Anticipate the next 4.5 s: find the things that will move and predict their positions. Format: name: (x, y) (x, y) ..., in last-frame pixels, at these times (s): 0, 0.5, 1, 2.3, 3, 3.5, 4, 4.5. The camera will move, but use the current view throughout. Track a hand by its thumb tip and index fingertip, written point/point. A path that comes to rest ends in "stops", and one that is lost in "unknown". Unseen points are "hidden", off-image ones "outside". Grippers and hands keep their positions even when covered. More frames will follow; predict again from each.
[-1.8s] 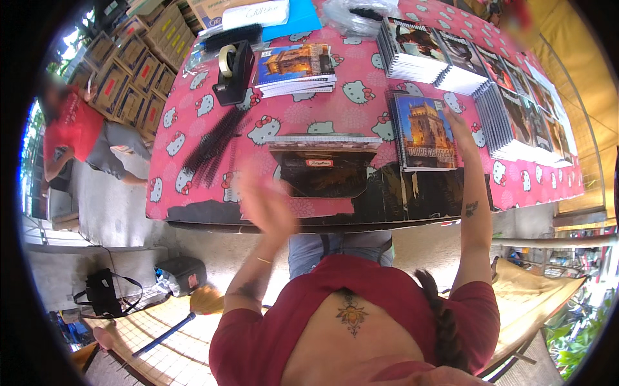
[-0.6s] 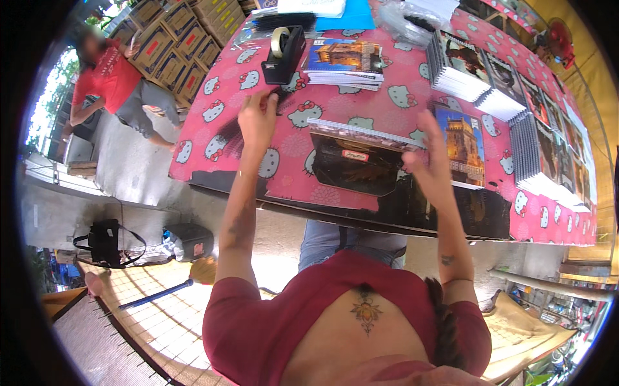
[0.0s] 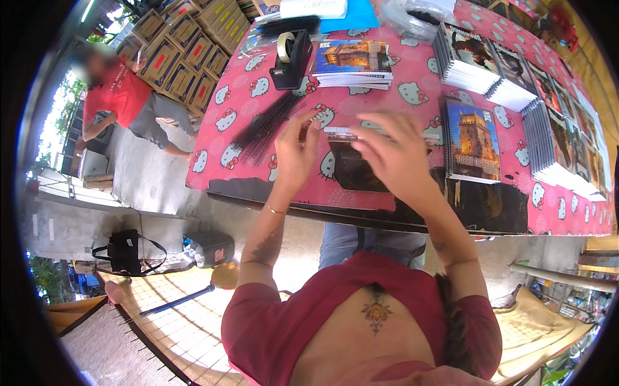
blue tower-cover notebook: (343, 133) (411, 136) (412, 135) (367, 134) (382, 126) (389, 133) (381, 134) (361, 129)
thin black spiral coil: (302, 120) (300, 133) (305, 126) (311, 128) (339, 121) (367, 131) (374, 131) (361, 126)
left hand: (318, 124)/(316, 113) (320, 137)/(321, 127) (325, 131)/(325, 120) (364, 169)/(344, 133) (380, 133)/(359, 91) (388, 165)/(376, 120) (393, 177)/(392, 133) (404, 170)/(404, 124)
right hand: (358, 149)/(358, 126) (339, 130)/(342, 128) (342, 134)/(339, 126) (376, 136)/(371, 127) (388, 132)/(382, 114) (418, 141)/(427, 112) (408, 144)/(405, 131) (400, 148)/(396, 137)

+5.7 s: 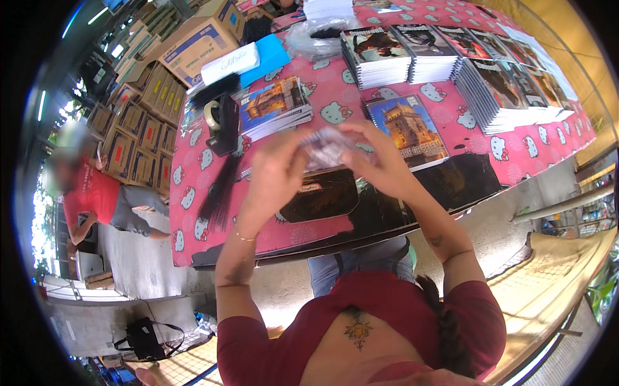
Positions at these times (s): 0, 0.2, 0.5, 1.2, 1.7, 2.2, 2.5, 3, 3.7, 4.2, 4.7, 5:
blue tower-cover notebook: (324, 151) (364, 133) (416, 108) (408, 132) stops
blue tower-cover notebook: (273, 102) (273, 102) (273, 102) (275, 102) (313, 122) (314, 152) (308, 168) (305, 168) (307, 166) (332, 156) stops
thin black spiral coil: (321, 137) (357, 124) (393, 113) (380, 138) stops
thin black spiral coil: hidden hidden hidden hidden hidden hidden hidden hidden (221, 176) (233, 184) (240, 191) (237, 186)
left hand: (305, 143)/(309, 131) (352, 95)/(351, 64) (288, 81)/(286, 73) (271, 125)/(272, 114) (284, 99)/(288, 87) (285, 155)/(294, 137) (263, 179)/(244, 163) (243, 171)/(237, 166) (228, 171)/(220, 168) (244, 184)/(241, 172) (254, 192)/(251, 185) (252, 186)/(249, 180)
right hand: (341, 161)/(343, 127) (378, 158)/(389, 117) (430, 114)/(431, 102) (425, 132)/(436, 116) (360, 151)/(369, 117) (343, 160)/(345, 141) (331, 172)/(340, 143) (338, 169)/(344, 143) (391, 156)/(394, 134) (276, 178)/(270, 171) stops

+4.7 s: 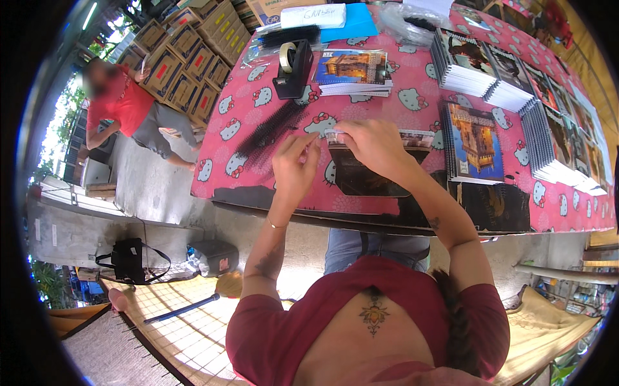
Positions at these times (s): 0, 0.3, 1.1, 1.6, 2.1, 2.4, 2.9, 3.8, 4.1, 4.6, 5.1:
blue tower-cover notebook: (404, 138) (404, 138) (354, 140) (358, 137) (374, 136) (378, 136) (385, 131) (376, 135) (378, 138) (357, 134) (353, 131)
thin black spiral coil: (302, 138) (300, 131) (299, 132) (305, 134) (329, 132) (340, 130) (349, 126) (369, 130) (377, 132) (361, 130) (358, 131)
left hand: (317, 143)/(316, 136) (315, 137)/(315, 130) (333, 141)/(331, 130) (363, 173)/(340, 140) (370, 166)/(352, 129) (377, 161)/(362, 120) (387, 160)/(375, 113) (398, 176)/(398, 130) (409, 190)/(417, 146) (410, 170)/(410, 126) (411, 143)/(408, 127)
right hand: (340, 136)/(339, 130) (341, 140)/(339, 134) (361, 139)/(357, 132) (363, 135)/(360, 132) (389, 142)/(382, 131) (391, 140)/(384, 129) (394, 143)/(391, 121) (407, 146)/(404, 139) (408, 148)/(402, 140) (401, 148)/(396, 139) (416, 148)/(411, 136)

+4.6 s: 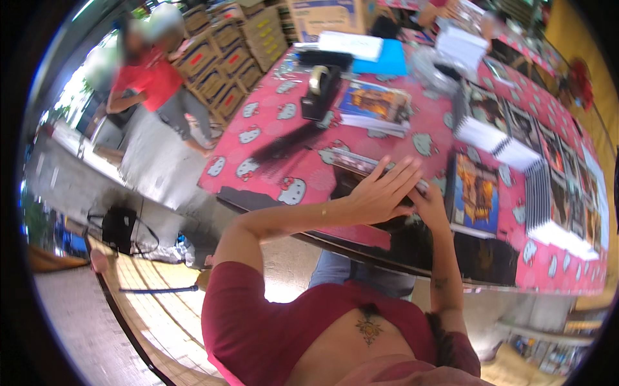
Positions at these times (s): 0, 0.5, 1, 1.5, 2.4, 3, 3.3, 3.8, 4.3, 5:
blue tower-cover notebook: (368, 167) (357, 163) (359, 165) (468, 165) (478, 195) stops
blue tower-cover notebook: (375, 102) (375, 102) (375, 102) (375, 102) (379, 101) (427, 163) (421, 165) (413, 168) (394, 174) (380, 173)
thin black spiral coil: (372, 163) (368, 164) (372, 167) (483, 162) (451, 189) stops
left hand: (410, 210)/(418, 169) (416, 185)/(416, 169) (408, 188)/(411, 177) (369, 100)/(372, 89) (364, 117)/(369, 107) (415, 138)/(429, 127) (407, 151)/(422, 137) (396, 163)/(410, 148) (329, 141)/(322, 130) (316, 143)/(314, 130)
right hand: (406, 188)/(404, 178) (420, 190)/(417, 178) (424, 182)/(426, 181) (488, 204)/(495, 183) (449, 227)/(463, 208) (437, 192)/(446, 176) (423, 192)/(425, 187) (419, 190)/(426, 174) (414, 187)/(427, 171) (398, 180)/(417, 159)

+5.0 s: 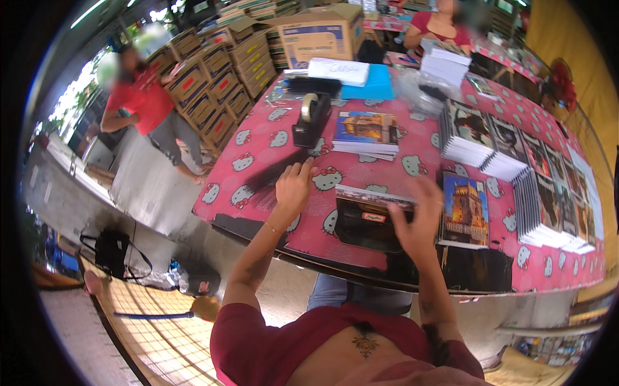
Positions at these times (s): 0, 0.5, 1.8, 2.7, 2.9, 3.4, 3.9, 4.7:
blue tower-cover notebook: (375, 197) (404, 200) (406, 199) (372, 193) (377, 196) (381, 194) (398, 201) (364, 196)
thin black spiral coil: (290, 172) (311, 179) (322, 177) (331, 181) (341, 184) (370, 190) (389, 193) (385, 193)
left hand: (312, 170)/(310, 157) (326, 187)/(326, 179) (341, 188)/(345, 176) (364, 190)/(345, 152) (369, 221)/(358, 182) (376, 231)/(379, 191) (387, 226)/(391, 186) (396, 230)/(401, 193)
right hand: (393, 203)/(410, 182) (345, 187)/(350, 183) (354, 190)/(355, 179) (375, 194)/(375, 189) (390, 197)/(385, 186) (391, 204)/(386, 185) (408, 209)/(412, 192) (400, 212)/(397, 206)

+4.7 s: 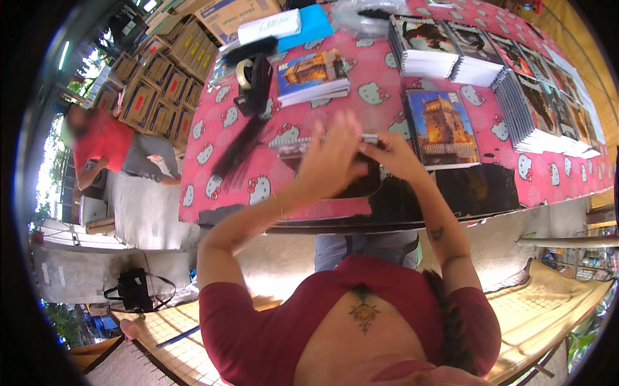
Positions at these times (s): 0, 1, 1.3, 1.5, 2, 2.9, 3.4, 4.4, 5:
blue tower-cover notebook: (314, 147) (291, 148) (295, 150) (329, 102) (441, 125) (445, 130) stops
blue tower-cover notebook: (311, 73) (311, 73) (311, 73) (311, 73) (311, 73) (307, 75) (303, 76) (333, 123) (352, 124)
thin black spiral coil: (324, 139) (320, 142) (316, 145) (282, 88) (412, 127) (413, 125) (413, 125) hidden hidden
left hand: (363, 170)/(354, 129) (355, 143)/(352, 135) (356, 150)/(353, 141) (303, 110)/(295, 85) (306, 80)/(305, 69) (304, 94)/(304, 84) (307, 94)/(305, 84) (313, 101)/(319, 92) (334, 108)/(333, 98)
right hand: (361, 150)/(357, 144) (374, 135)/(371, 133) (368, 141)/(370, 134) (353, 179)/(371, 126) (461, 126)/(471, 107) (406, 145)/(423, 114) (376, 147)/(384, 116) (382, 139)/(387, 118) (387, 138)/(392, 122)

